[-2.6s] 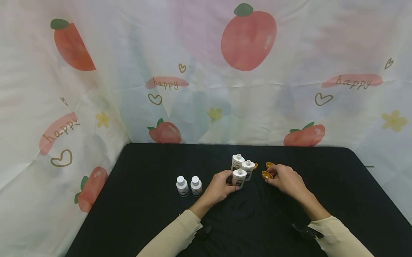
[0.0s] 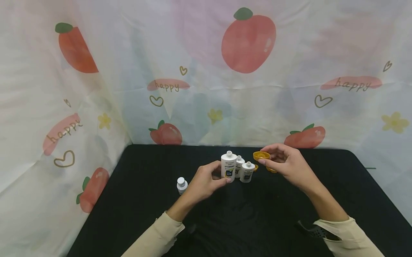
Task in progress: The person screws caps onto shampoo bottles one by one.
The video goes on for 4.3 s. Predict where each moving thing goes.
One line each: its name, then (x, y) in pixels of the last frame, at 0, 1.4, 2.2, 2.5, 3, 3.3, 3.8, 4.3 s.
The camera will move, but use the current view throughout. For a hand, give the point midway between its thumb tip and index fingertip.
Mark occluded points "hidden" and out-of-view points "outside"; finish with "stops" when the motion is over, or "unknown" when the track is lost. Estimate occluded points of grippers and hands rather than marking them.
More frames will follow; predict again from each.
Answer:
yellow oval bottle cap: (261, 156) (246, 147) (235, 146) (234, 148) (234, 149) stops
right hand: (268, 157) (253, 149) (242, 148) stops

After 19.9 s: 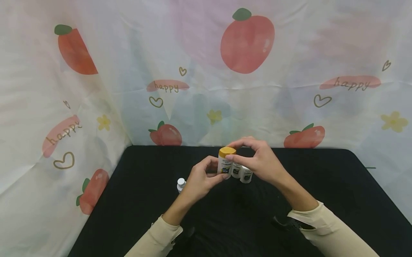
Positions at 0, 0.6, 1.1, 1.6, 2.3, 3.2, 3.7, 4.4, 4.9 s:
white shampoo bottle: (225, 166) (223, 173) (219, 175) (216, 178) (214, 184) (213, 186) stops
yellow oval bottle cap: (227, 151) (222, 158) (219, 161) (217, 165) (212, 172) (212, 176) stops
left hand: (233, 170) (230, 165) (227, 166) (225, 169) (221, 176) (221, 180) (220, 182) (220, 182) (225, 179)
right hand: (235, 153) (230, 159) (227, 162) (225, 165) (220, 172) (220, 176) (220, 177) (221, 178) (230, 170)

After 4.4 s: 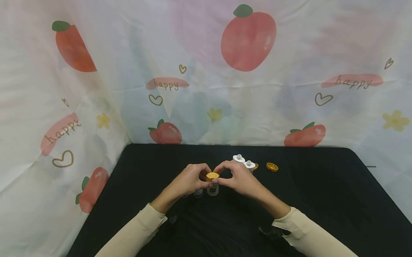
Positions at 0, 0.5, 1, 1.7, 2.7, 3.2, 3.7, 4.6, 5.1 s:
left hand: (220, 181) (225, 178) (231, 172) (243, 168) (255, 166) (258, 167) (260, 168) (257, 169) (258, 171)
right hand: (221, 177) (231, 169) (240, 163) (256, 153) (267, 154) (269, 155) (270, 158) (274, 165) (277, 166)

